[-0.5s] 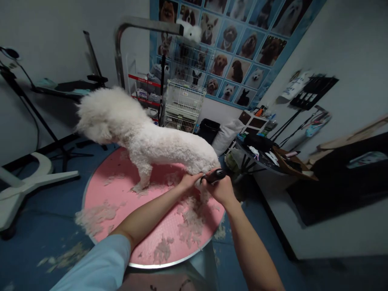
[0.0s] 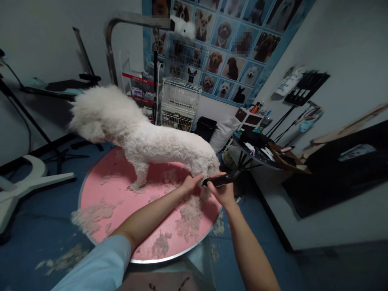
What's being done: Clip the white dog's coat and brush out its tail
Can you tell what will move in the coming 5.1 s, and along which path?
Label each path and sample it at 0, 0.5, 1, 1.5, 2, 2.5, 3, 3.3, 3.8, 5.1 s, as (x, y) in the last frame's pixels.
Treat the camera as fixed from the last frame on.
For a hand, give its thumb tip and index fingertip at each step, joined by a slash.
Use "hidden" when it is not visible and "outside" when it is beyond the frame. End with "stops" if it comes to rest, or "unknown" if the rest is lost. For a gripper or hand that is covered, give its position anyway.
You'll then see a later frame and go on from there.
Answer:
black electric hair clipper: (218, 180) (219, 185) (228, 190) (237, 183) (232, 177) (230, 178) (223, 182) (216, 182) (218, 183) (222, 190)
left hand: (203, 174)/(203, 175) (207, 179)/(205, 175) (207, 178)/(205, 173) (205, 174)/(203, 167) (201, 171)/(200, 168) (201, 171)/(200, 170) (201, 172)/(201, 173) (201, 172)/(200, 173) (202, 172)/(201, 173) (193, 169)/(195, 171)
right hand: (210, 184)/(213, 180) (212, 188)/(215, 182) (219, 191)/(225, 185) (224, 180)/(230, 177) (225, 175)/(229, 174) (221, 176)/(226, 174) (215, 183)/(219, 178) (207, 181)/(212, 179) (209, 181)/(213, 180) (216, 188)/(220, 183)

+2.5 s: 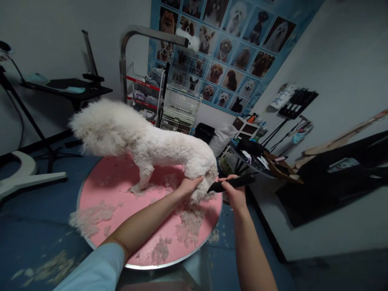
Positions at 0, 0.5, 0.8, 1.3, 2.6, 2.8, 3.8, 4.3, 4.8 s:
black electric hair clipper: (231, 184) (224, 187) (217, 187) (219, 188) (223, 195) (239, 192) (227, 183) (226, 185) (225, 186)
left hand: (203, 176)/(201, 174) (203, 176)/(202, 178) (202, 176)/(201, 177) (203, 177)/(202, 178) (194, 174)/(196, 176) (193, 173)/(196, 176) (190, 172)/(196, 177) (190, 170)/(197, 177) (189, 168)/(196, 175)
right hand: (222, 182)/(227, 180) (217, 188)/(221, 183) (209, 185)/(213, 184) (210, 186)/(215, 185) (218, 193)/(221, 188) (229, 190)/(232, 185) (221, 182)/(222, 179) (218, 184)/(219, 182) (214, 185)/(216, 184)

